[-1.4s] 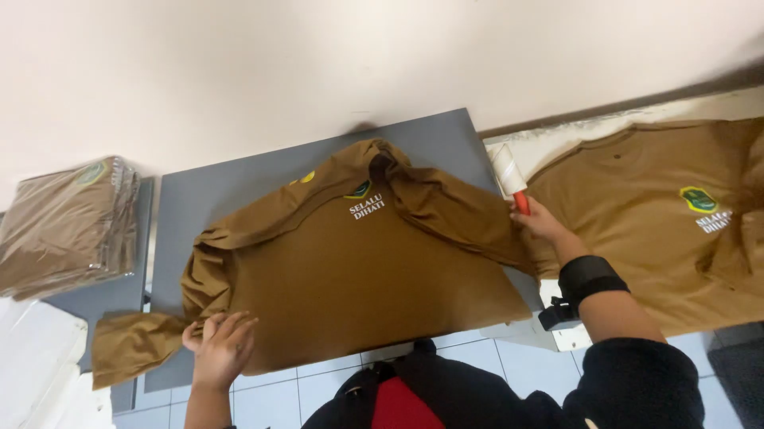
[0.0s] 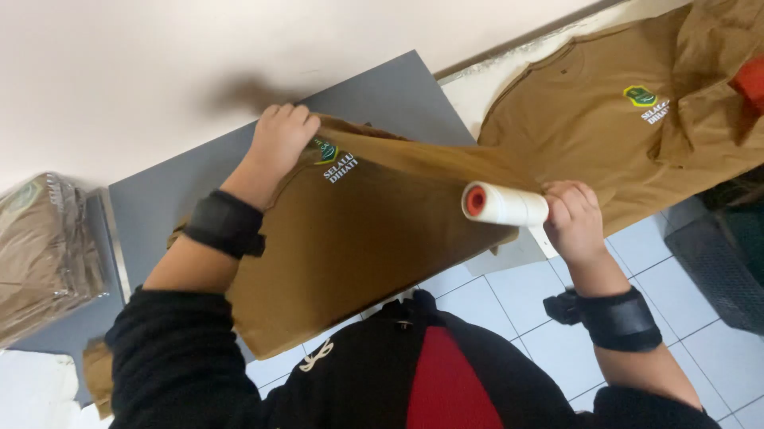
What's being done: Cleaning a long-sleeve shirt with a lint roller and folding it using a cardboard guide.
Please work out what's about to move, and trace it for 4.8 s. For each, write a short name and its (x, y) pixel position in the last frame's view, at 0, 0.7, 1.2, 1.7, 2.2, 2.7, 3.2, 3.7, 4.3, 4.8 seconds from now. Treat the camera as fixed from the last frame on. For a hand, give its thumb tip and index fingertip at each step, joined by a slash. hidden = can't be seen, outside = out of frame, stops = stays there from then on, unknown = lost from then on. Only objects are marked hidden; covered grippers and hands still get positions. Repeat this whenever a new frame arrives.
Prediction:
brown long-sleeve shirt: (352, 232) (351, 245) (352, 244) (353, 250) (346, 247) (325, 229) (320, 227) (337, 230) (327, 223) (337, 223)
lint roller with red handle: (516, 206) (383, 241) (549, 239) (449, 241) (532, 231) (361, 212) (353, 196) (374, 173) (277, 229) (320, 172)
left hand: (308, 130)/(308, 128) (340, 239)/(339, 187) (342, 242)/(336, 191) (338, 245)/(331, 192) (341, 241)/(330, 194) (266, 303)/(228, 258) (122, 368)/(113, 365) (161, 419)/(142, 409) (153, 390)/(166, 368) (157, 389)/(169, 368)
right hand: (543, 202)/(543, 198) (397, 270)/(411, 266) (537, 265)/(554, 269) (458, 273)/(473, 272) (527, 258)/(543, 261) (391, 236)/(405, 230) (375, 217)/(385, 209) (396, 190)/(406, 184) (307, 238)/(319, 229) (342, 188)/(358, 184)

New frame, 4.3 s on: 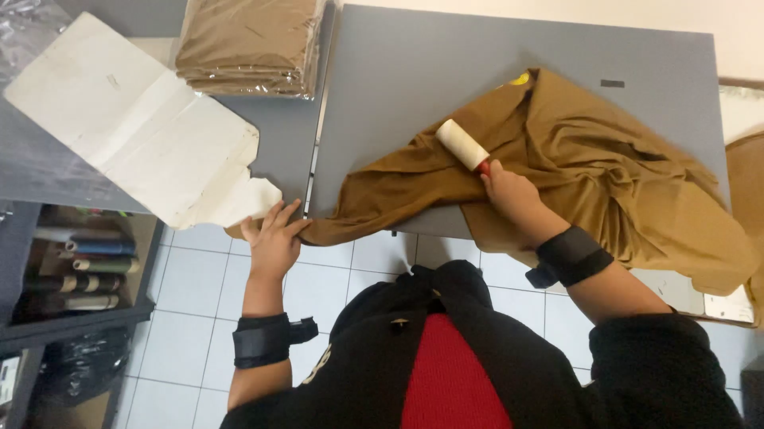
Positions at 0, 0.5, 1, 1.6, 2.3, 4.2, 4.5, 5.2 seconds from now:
brown long-sleeve shirt: (531, 173) (536, 178) (559, 183) (504, 195) (522, 192) hidden (613, 183) (550, 132)
lint roller with red handle: (468, 151) (540, 119) (548, 165) outside outside stops
left hand: (291, 234)/(309, 222) (294, 235)/(312, 223) (296, 233)/(315, 223) (325, 223)/(312, 204) (386, 182)/(364, 156) unknown
right hand: (481, 176)/(494, 173) (540, 147)/(554, 150) (561, 192)/(566, 193) outside (748, 116)/outside unknown

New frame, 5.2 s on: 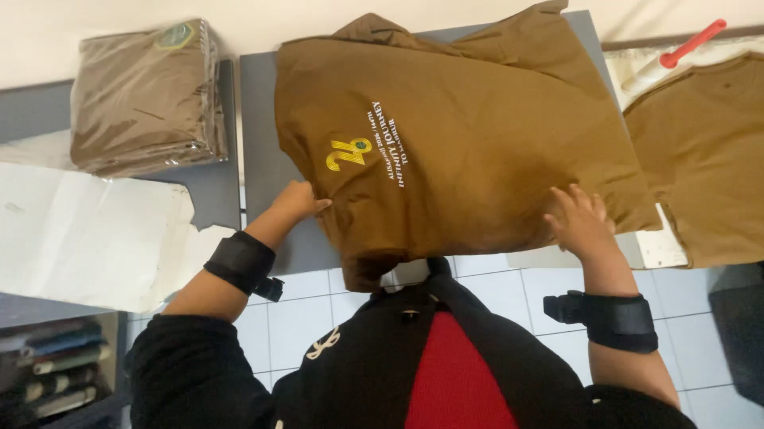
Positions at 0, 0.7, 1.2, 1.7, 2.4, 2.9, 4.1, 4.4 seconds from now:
brown long-sleeve shirt: (460, 143) (443, 175) (449, 174) (458, 173) (471, 162) (452, 163) (466, 151) (464, 151)
lint roller with red handle: (666, 63) (666, 63) (666, 63) (666, 63) (666, 63) (666, 63) (521, 178) (405, 224)
left hand: (329, 207)/(308, 203) (297, 236)/(276, 212) (271, 244)/(262, 249) (278, 243)/(264, 243) (312, 198)/(282, 173) (416, 145)/(403, 97) (337, 242)/(324, 193) (347, 252)/(323, 200)
right hand: (544, 222)/(551, 192) (596, 147)/(608, 143) (596, 105)/(591, 89) (582, 111)/(587, 87) (533, 104)/(540, 62) (654, 90)/(654, 68) (524, 228)/(533, 219) (433, 261)/(436, 234)

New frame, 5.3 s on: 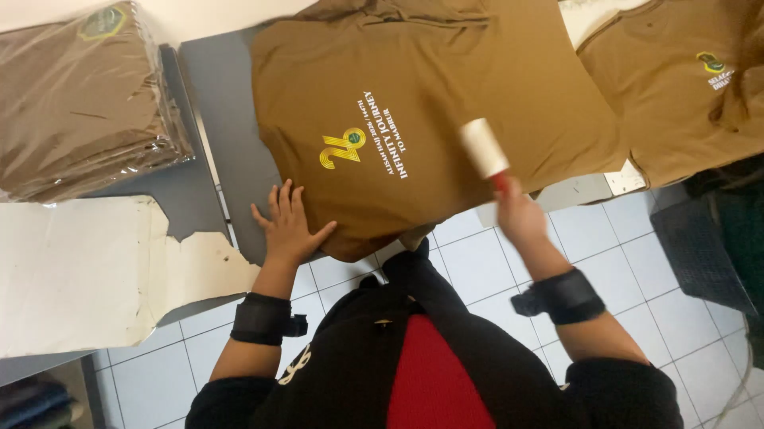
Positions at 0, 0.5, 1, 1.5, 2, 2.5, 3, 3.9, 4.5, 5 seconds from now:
lint roller with red handle: (488, 156) (428, 125) (582, 122) (397, 135) (496, 110) (431, 123) (576, 138) (621, 140) (359, 218) (449, 169)
left hand: (336, 229)/(298, 191) (331, 221)/(295, 191) (332, 222)/(297, 194) (332, 221)/(298, 193) (336, 221)/(301, 191) (335, 221)/(301, 194) (336, 227)/(302, 197) (331, 225)/(298, 198) (317, 223)/(295, 199) (318, 224)/(296, 198)
right hand: (503, 195)/(515, 186) (443, 157)/(453, 150) (572, 146)/(593, 140) (423, 163)/(431, 152) (499, 137)/(514, 130) (449, 149)/(458, 152) (566, 173)/(573, 163) (603, 168)/(625, 162) (397, 239)/(401, 220) (457, 197)/(473, 183)

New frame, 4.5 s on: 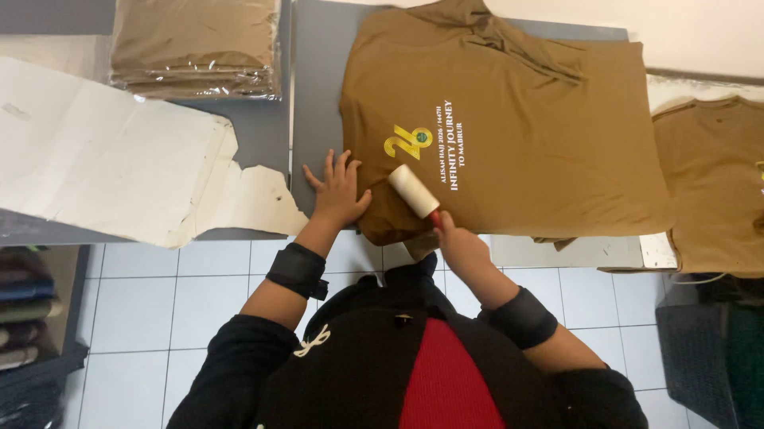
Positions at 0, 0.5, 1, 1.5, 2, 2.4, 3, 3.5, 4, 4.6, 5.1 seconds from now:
brown long-sleeve shirt: (501, 131) (504, 131) (517, 128) (503, 135) (500, 140) (495, 135) (507, 132) (525, 145) (504, 166) (504, 173) (504, 183)
lint roller with red handle: (419, 198) (516, 176) (484, 169) (413, 206) (423, 196) (464, 169) (484, 166) (482, 186) (610, 212) (715, 239) (708, 229)
left hand: (368, 193)/(354, 164) (369, 195)/(356, 163) (367, 191)/(360, 164) (353, 184)/(357, 165) (353, 184)/(356, 166) (351, 185)/(355, 167) (352, 184)/(358, 166) (355, 186)/(362, 166) (348, 199)/(355, 179) (359, 213)/(367, 194) (368, 237)/(372, 219)
right hand: (438, 232)/(446, 216) (505, 211)/(524, 202) (488, 206)/(501, 198) (438, 235)/(446, 217) (443, 232)/(449, 215) (460, 210)/(473, 198) (485, 202)/(498, 190) (491, 224)/(503, 213) (592, 241)/(605, 243) (690, 270)/(705, 267) (701, 269)/(709, 262)

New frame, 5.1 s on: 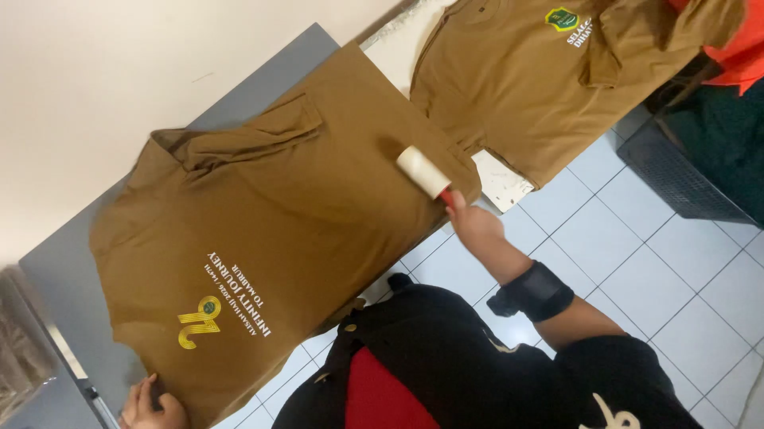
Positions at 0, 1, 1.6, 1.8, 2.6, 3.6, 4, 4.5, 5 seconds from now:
brown long-sleeve shirt: (286, 232) (282, 235) (272, 240) (279, 252) (234, 281) (235, 282) (230, 280) (222, 279) (241, 264)
lint roller with red handle: (429, 179) (407, 217) (370, 280) (318, 307) (186, 251) (193, 283) (184, 274) (181, 168) (218, 157)
left hand: (159, 398)/(151, 380) (149, 413)/(136, 396) (155, 397)/(134, 385) (161, 390)/(140, 381) (165, 392)/(145, 382) (168, 389)/(145, 378) (168, 389)/(144, 379) (167, 390)/(140, 379) (160, 392)/(132, 375)
right hand: (445, 218)/(452, 203) (434, 241)/(437, 221) (404, 285)/(398, 264) (353, 302)/(341, 284) (221, 247)/(217, 233) (225, 277)/(221, 263) (213, 263)/(210, 249) (212, 183)/(216, 165) (250, 177)/(257, 161)

